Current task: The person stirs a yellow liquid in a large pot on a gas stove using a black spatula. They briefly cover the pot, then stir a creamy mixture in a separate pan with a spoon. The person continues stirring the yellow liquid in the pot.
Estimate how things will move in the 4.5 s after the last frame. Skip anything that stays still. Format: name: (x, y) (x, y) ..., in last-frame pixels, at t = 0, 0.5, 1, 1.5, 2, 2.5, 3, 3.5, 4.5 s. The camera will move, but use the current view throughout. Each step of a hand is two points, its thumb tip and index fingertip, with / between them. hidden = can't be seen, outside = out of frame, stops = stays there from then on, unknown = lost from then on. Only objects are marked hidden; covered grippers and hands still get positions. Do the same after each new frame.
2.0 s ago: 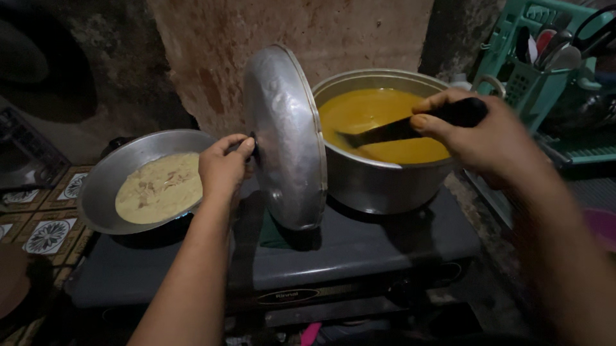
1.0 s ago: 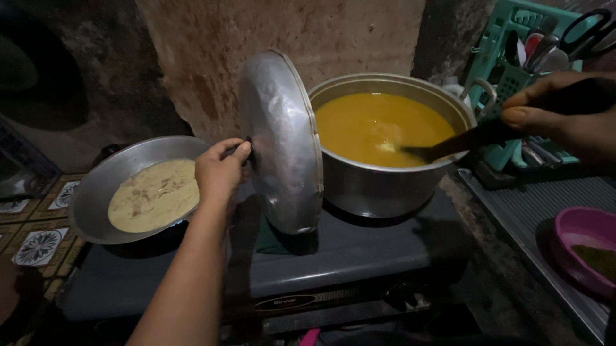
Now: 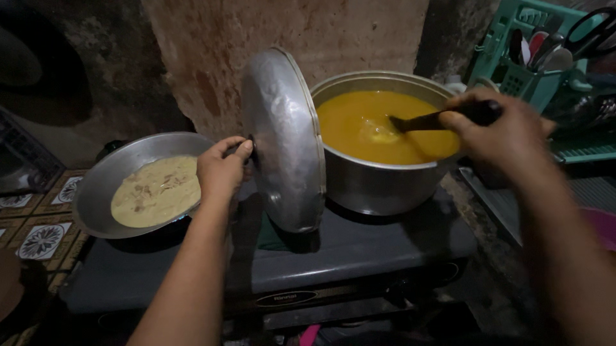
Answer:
black spatula: (443, 119) (496, 128) (418, 132) (472, 121) (502, 129) (416, 129) (472, 121) (512, 129) (458, 118)
right hand: (443, 119)/(450, 107) (498, 116)/(501, 114) (422, 129)/(426, 119) (477, 119)/(484, 110) (508, 118)/(509, 117) (425, 126)/(427, 117) (473, 120)/(480, 110) (522, 115)/(520, 111) (460, 115)/(467, 102)

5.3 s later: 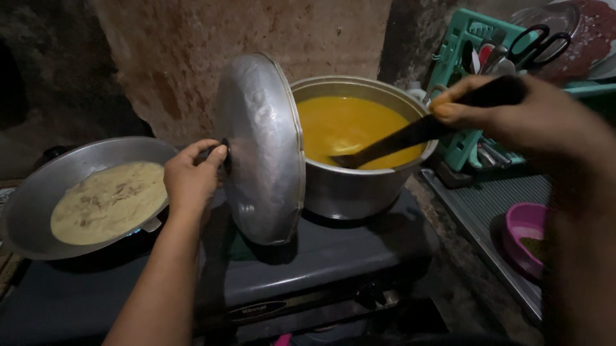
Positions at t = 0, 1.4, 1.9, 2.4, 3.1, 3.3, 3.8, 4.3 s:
black spatula: (431, 126) (447, 137) (387, 132) (426, 122) (447, 136) (407, 131) (405, 119) (465, 120)
right hand: (445, 116)/(443, 117) (452, 133)/(452, 126) (395, 127)/(397, 118) (431, 121)/(436, 108) (460, 133)/(451, 128) (417, 126)/(413, 122) (412, 116)/(413, 108) (467, 115)/(469, 110)

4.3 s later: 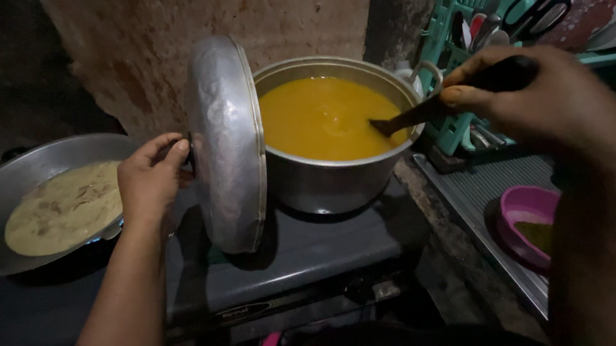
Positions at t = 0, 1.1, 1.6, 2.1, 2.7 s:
black spatula: (448, 101) (379, 102) (463, 94) (418, 103) (377, 104)
right hand: (450, 95)/(452, 89) (382, 100)/(386, 86) (466, 86)/(465, 84) (438, 85)/(433, 81) (384, 99)/(386, 90)

